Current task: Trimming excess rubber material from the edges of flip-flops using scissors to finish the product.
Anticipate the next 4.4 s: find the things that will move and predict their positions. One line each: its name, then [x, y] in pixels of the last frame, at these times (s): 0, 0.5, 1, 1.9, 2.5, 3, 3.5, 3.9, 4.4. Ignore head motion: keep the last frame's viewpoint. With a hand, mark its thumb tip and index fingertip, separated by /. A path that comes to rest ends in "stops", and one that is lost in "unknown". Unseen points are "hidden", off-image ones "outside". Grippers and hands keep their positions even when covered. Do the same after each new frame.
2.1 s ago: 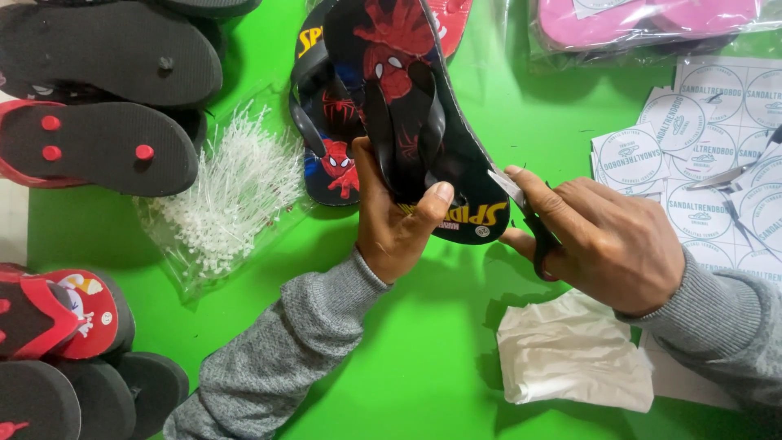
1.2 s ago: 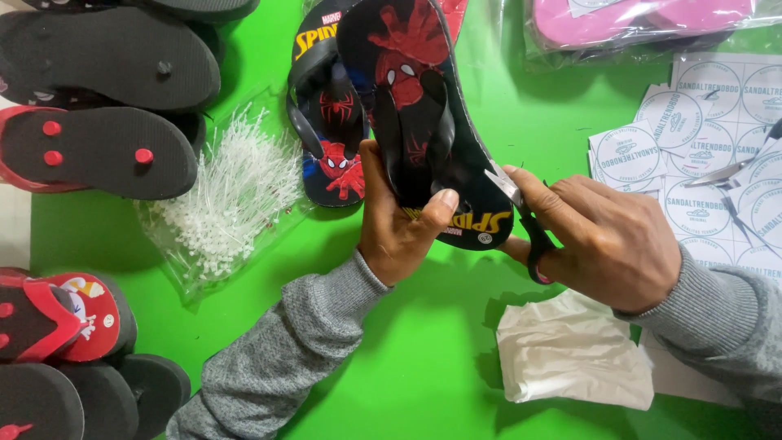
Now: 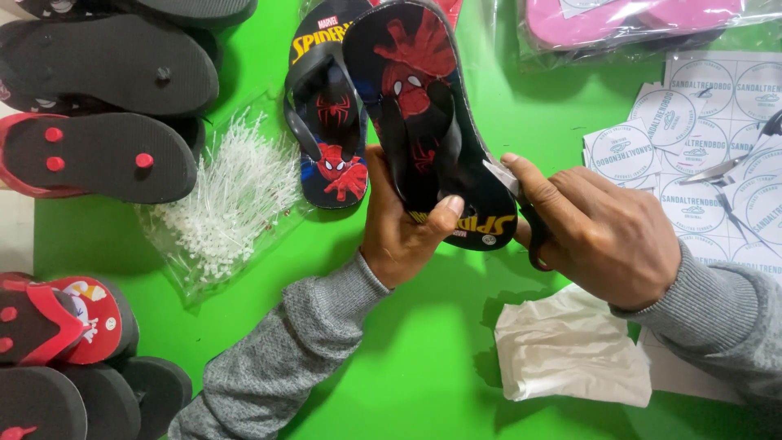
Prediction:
black Spider-Man flip-flop: [425, 126] [428, 126] [430, 128] [429, 125] [430, 126] [414, 121] [421, 124] [424, 126] [445, 133]
black and red handled scissors: [523, 203] [524, 203] [523, 203] [524, 196] [526, 199] [529, 187] [528, 187] [523, 195] [530, 198]
left hand: [453, 198]/[413, 155] [455, 200]/[416, 160] [457, 202]/[420, 160] [455, 198]/[418, 161] [458, 199]/[422, 157] [440, 187]/[405, 143] [454, 192]/[407, 153] [453, 194]/[408, 159] [472, 212]/[423, 169]
right hand: [519, 217]/[518, 160] [531, 210]/[518, 155] [547, 205]/[518, 152] [529, 207]/[520, 152] [541, 210]/[521, 153] [510, 212]/[516, 146] [510, 208]/[516, 149] [513, 211]/[507, 152] [560, 214]/[524, 149]

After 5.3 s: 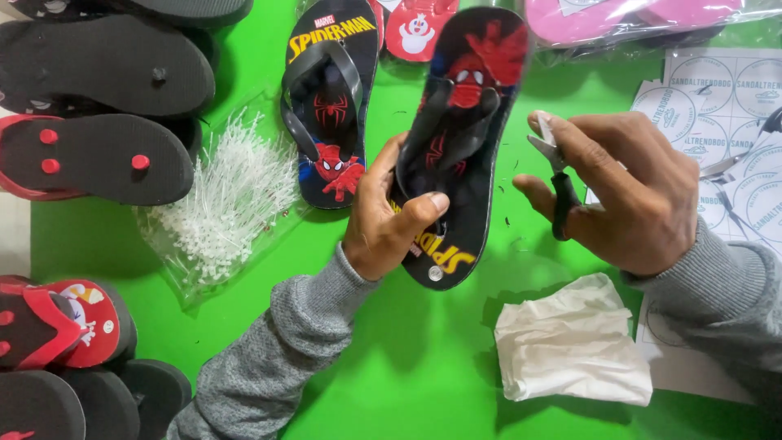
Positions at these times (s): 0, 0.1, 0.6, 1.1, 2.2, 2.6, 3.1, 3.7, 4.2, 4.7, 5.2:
black Spider-Man flip-flop: [458, 147] [480, 171] [451, 167] [431, 140] [408, 130] [406, 129] [412, 132] [418, 137] [421, 141] [445, 162] [483, 197]
black and red handled scissors: [560, 175] [572, 174] [581, 180] [521, 230] [515, 231] [516, 231] [515, 230] [516, 231] [517, 231] [553, 219] [647, 154]
left hand: [443, 198]/[445, 143] [453, 209]/[467, 156] [321, 144]/[443, 131] [478, 210]/[438, 146] [444, 187]/[406, 132] [448, 194]/[405, 136] [453, 198]/[410, 138] [464, 203]/[417, 140] [462, 206]/[427, 144] [458, 233]/[447, 151] [432, 244]/[466, 248]
right hand: [515, 179]/[545, 124] [530, 162]/[557, 116] [528, 165]/[563, 132] [492, 231]/[502, 185] [505, 258]/[501, 190] [502, 258]/[500, 192] [498, 256]/[498, 189] [495, 260]/[501, 189] [493, 262]/[503, 193] [498, 253]/[525, 175] [546, 177]/[609, 95]

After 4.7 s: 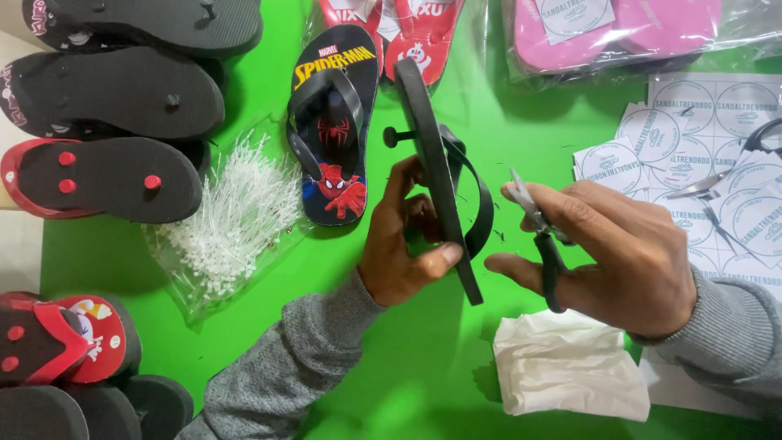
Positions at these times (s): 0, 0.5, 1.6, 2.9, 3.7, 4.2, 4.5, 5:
black Spider-Man flip-flop: [440, 181] [476, 214] [420, 174] [408, 146] [360, 137] [379, 133] [401, 136] [413, 139]
black and red handled scissors: [542, 235] [626, 173] [559, 221] [547, 202] [516, 234] [509, 240] stops
left hand: [453, 248]/[442, 170] [427, 259]/[462, 262] [397, 207]/[442, 172] [462, 267]/[462, 164] [441, 222]/[420, 162] [443, 221]/[421, 163] [447, 222]/[428, 160] [444, 222]/[434, 168]
right hand: [491, 267]/[514, 193] [535, 195]/[589, 119] [504, 261]/[515, 182] [519, 230]/[487, 185] [489, 267]/[492, 197] [488, 251]/[486, 204] [488, 246]/[485, 198] [495, 245]/[484, 204]

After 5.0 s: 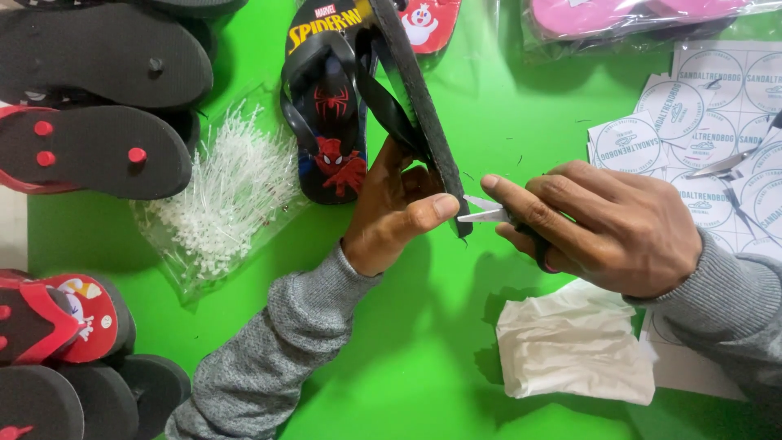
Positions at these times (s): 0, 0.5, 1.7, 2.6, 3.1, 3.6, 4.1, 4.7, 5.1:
black Spider-Man flip-flop: [418, 110] [418, 111] [360, 100] [353, 112] [353, 117] [358, 115] [362, 113] [371, 116] [377, 113]
left hand: [450, 201]/[439, 143] [450, 204]/[439, 140] [439, 201]/[424, 136] [460, 206]/[432, 131] [455, 208]/[432, 130] [461, 213]/[435, 133] [468, 217]/[442, 136] [467, 218]/[441, 137] [471, 219]/[449, 143]
right hand: [502, 227]/[494, 182] [502, 235]/[495, 185] [492, 244]/[497, 185] [500, 234]/[498, 179] [501, 239]/[497, 179] [499, 236]/[496, 181] [495, 241]/[494, 179] [490, 251]/[493, 179] [497, 241]/[495, 182]

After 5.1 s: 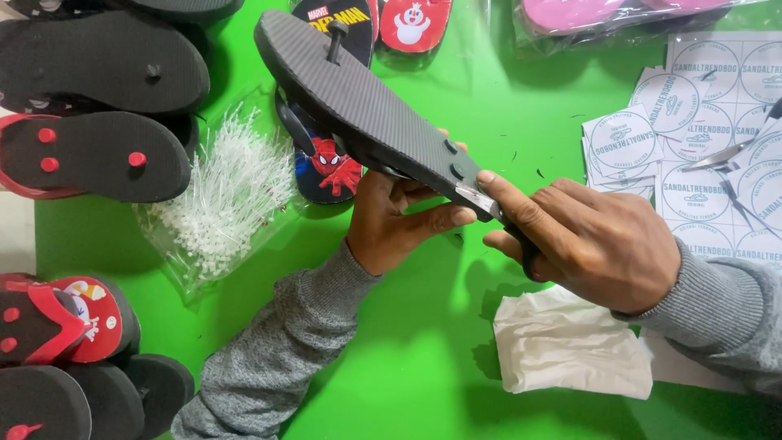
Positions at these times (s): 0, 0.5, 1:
black Spider-Man flip-flop: [370, 112] [381, 114] [387, 111]
left hand: [465, 216]/[443, 141] [473, 221]/[457, 151] [476, 225]/[461, 154]
right hand: [491, 237]/[488, 178] [487, 252]/[490, 179] [481, 255]/[488, 179]

